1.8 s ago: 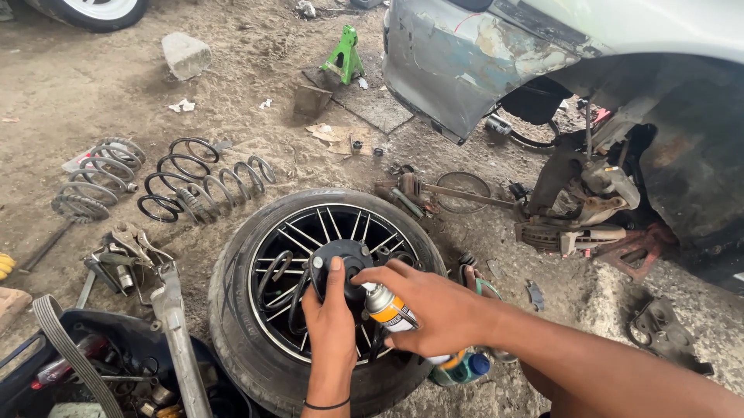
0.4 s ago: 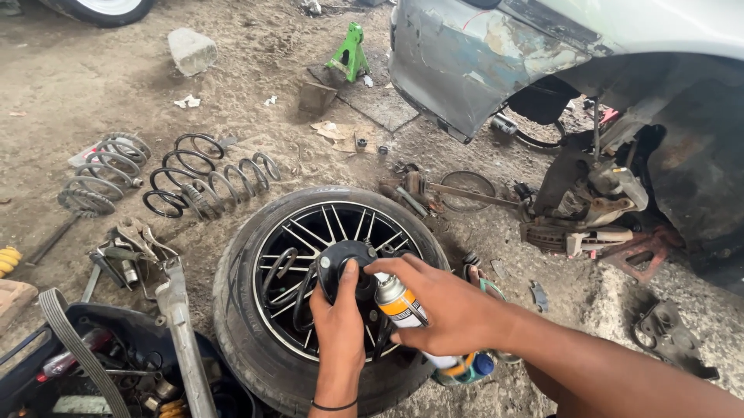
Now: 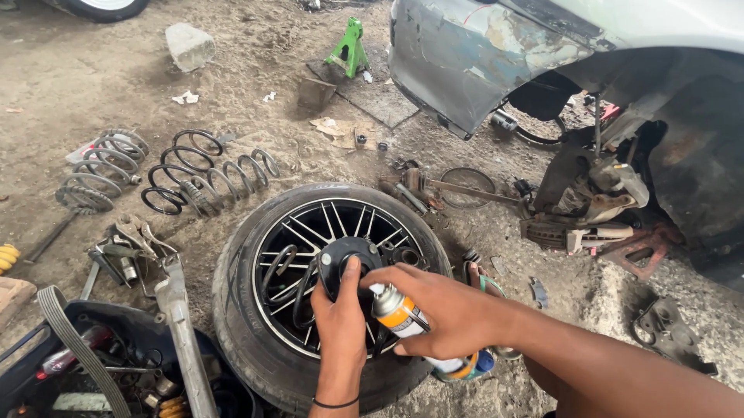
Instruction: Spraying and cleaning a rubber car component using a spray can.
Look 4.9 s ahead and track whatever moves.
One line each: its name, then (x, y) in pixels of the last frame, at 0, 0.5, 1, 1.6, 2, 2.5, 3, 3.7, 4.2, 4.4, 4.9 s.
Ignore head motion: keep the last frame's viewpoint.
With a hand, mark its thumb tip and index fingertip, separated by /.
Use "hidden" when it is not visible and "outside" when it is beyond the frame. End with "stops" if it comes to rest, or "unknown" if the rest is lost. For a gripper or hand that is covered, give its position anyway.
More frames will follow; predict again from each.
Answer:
left hand: (352, 261)/(343, 258) (354, 262)/(350, 256) (354, 264)/(346, 256) (349, 263)/(347, 257) (332, 262)/(333, 262) (327, 261)/(324, 264) (329, 261)/(326, 264) (328, 262)/(325, 265) (329, 262)/(324, 268) (332, 261)/(328, 262) (335, 260)/(333, 256)

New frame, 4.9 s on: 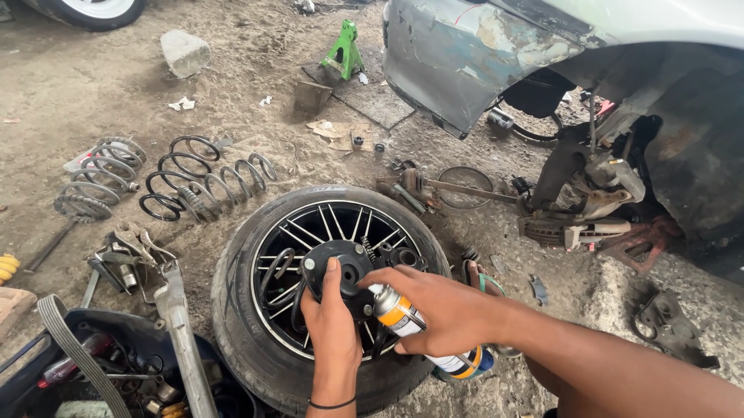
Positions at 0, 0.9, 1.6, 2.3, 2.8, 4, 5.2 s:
black rubber strut mount: (342, 275) (343, 276) (355, 279) (359, 280) (362, 284) (375, 303) (363, 295)
orange and white spray can: (422, 331) (423, 319) (424, 312) (424, 308) (428, 302) (422, 310) (417, 313)
left hand: (330, 262)/(329, 258) (340, 262)/(334, 258) (333, 264)/(345, 257) (339, 264)/(349, 256) (340, 268)/(362, 251) (348, 268)/(356, 303) (335, 269)/(339, 273)
right hand: (399, 352)/(363, 286) (402, 336)/(368, 275) (403, 330)/(371, 266) (404, 326)/(375, 259) (408, 320)/(380, 250) (401, 330)/(371, 261) (390, 326)/(363, 254)

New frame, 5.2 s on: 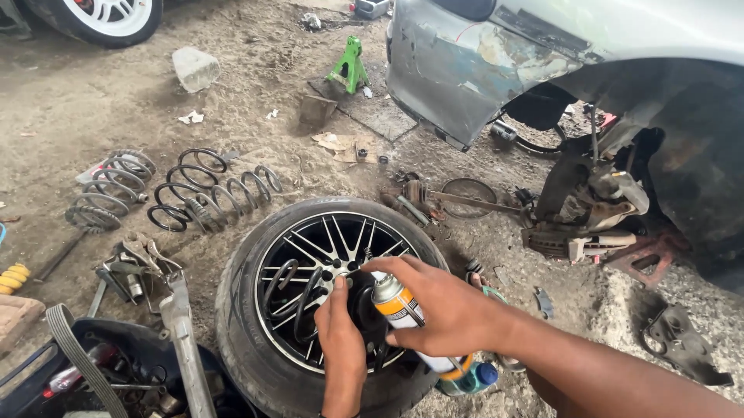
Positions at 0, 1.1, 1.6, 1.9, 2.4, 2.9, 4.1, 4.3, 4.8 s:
black rubber strut mount: (365, 308) (355, 304) (349, 295) (344, 293) (332, 290) (336, 300) (350, 314) (344, 317) (352, 313)
orange and white spray can: (418, 326) (419, 338) (418, 341) (419, 333) (420, 333) (427, 331) (439, 330) (438, 336) (445, 326)
left hand: (338, 282)/(341, 286) (337, 284)/(346, 282) (344, 288)/(342, 274) (313, 287)/(341, 269) (279, 298)/(323, 267) (304, 285)/(327, 272) (331, 290)/(349, 280) (326, 293)/(343, 284) (344, 299)/(343, 284)
right hand: (391, 339)/(365, 267) (394, 353)/(364, 284) (397, 359)/(360, 295) (400, 356)/(360, 295) (405, 361)/(368, 292) (407, 356)/(375, 281) (414, 346)/(387, 271) (413, 356)/(380, 280) (416, 339)/(391, 264)

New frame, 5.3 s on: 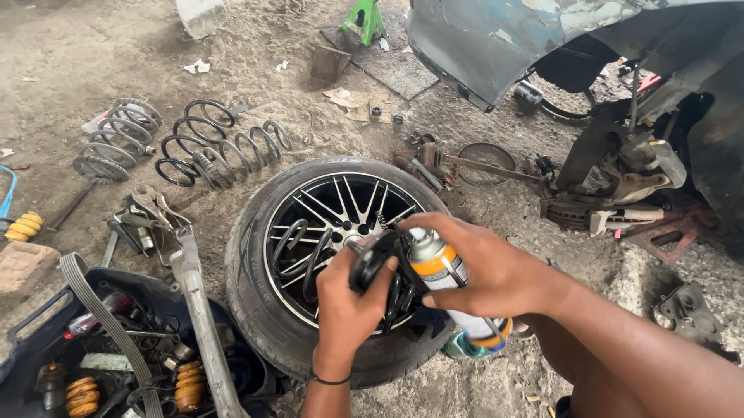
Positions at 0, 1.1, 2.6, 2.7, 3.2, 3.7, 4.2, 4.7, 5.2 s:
black rubber strut mount: (374, 262) (385, 259) (361, 238) (359, 242) (350, 255) (354, 245) (360, 251) (386, 242) (377, 238)
orange and white spray can: (455, 288) (452, 297) (417, 307) (415, 306) (412, 316) (433, 260) (426, 252) (442, 243) (458, 290)
left hand: (394, 263)/(386, 239) (392, 261)/(394, 234) (361, 224)/(359, 221) (369, 228)/(361, 227) (328, 230)/(359, 240) (336, 226)/(365, 219) (333, 224)/(372, 227) (380, 202)/(399, 202) (367, 191)/(391, 212)
right hand: (426, 302)/(400, 226) (422, 312)/(386, 235) (391, 319)/(377, 237) (392, 319)/(371, 243) (400, 344)/(355, 274) (430, 283)/(376, 225) (420, 285)/(373, 217) (435, 273)/(396, 199) (404, 295)/(404, 181)

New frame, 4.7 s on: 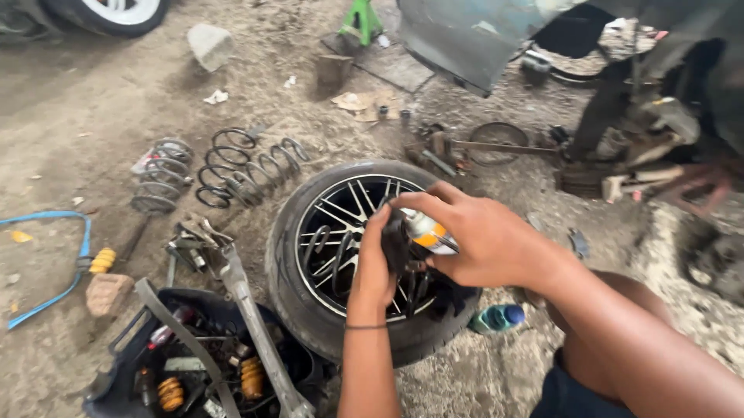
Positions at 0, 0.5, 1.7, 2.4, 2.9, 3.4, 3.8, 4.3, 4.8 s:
black rubber strut mount: (395, 240) (387, 238) (425, 225) (379, 225) (387, 217) (381, 237) (382, 237) (377, 236) (375, 230)
orange and white spray can: (437, 238) (448, 277) (500, 223) (472, 212) (445, 218) (445, 228) (448, 235) (448, 233) (434, 236)
left hand: (385, 208)/(403, 204) (373, 200)/(398, 214) (399, 175)/(425, 186) (349, 206)/(389, 202) (359, 199)/(380, 197) (364, 221)/(372, 218) (365, 220)/(387, 213) (376, 216)/(367, 219) (381, 228)/(377, 221)
right hand: (435, 263)/(394, 206) (406, 285)/(393, 195) (484, 236)/(439, 168) (438, 217)/(426, 157) (426, 237)/(403, 189) (422, 242)/(407, 181) (423, 249)/(400, 183) (424, 245)/(400, 180) (420, 256)/(389, 198)

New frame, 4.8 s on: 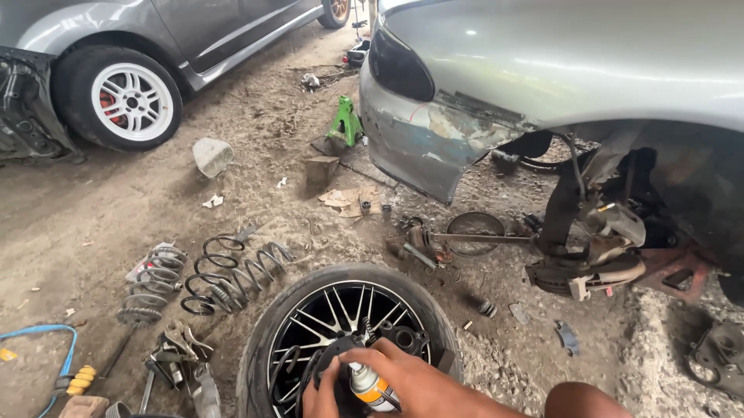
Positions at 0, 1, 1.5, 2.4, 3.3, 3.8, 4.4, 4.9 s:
black rubber strut mount: (337, 372) (348, 373) (344, 368) (335, 362) (330, 362) (330, 357) (335, 353) (334, 350)
orange and white spray can: (381, 397) (397, 384) (400, 378) (404, 373) (400, 381) (399, 387) stops
left hand: (342, 371)/(341, 360) (351, 375)/(350, 348) (353, 387)/(350, 343) (334, 382)/(331, 352) (319, 367)/(308, 343) (317, 371)/(310, 353) (324, 371)/(316, 344) (322, 354)/(316, 343)
right hand: outside/(340, 354) (383, 405)/(353, 342) (384, 397)/(359, 334) (389, 393)/(365, 329) (391, 404)/(362, 345) (393, 408)/(360, 352) (383, 410)/(362, 346) (385, 403)/(361, 340)

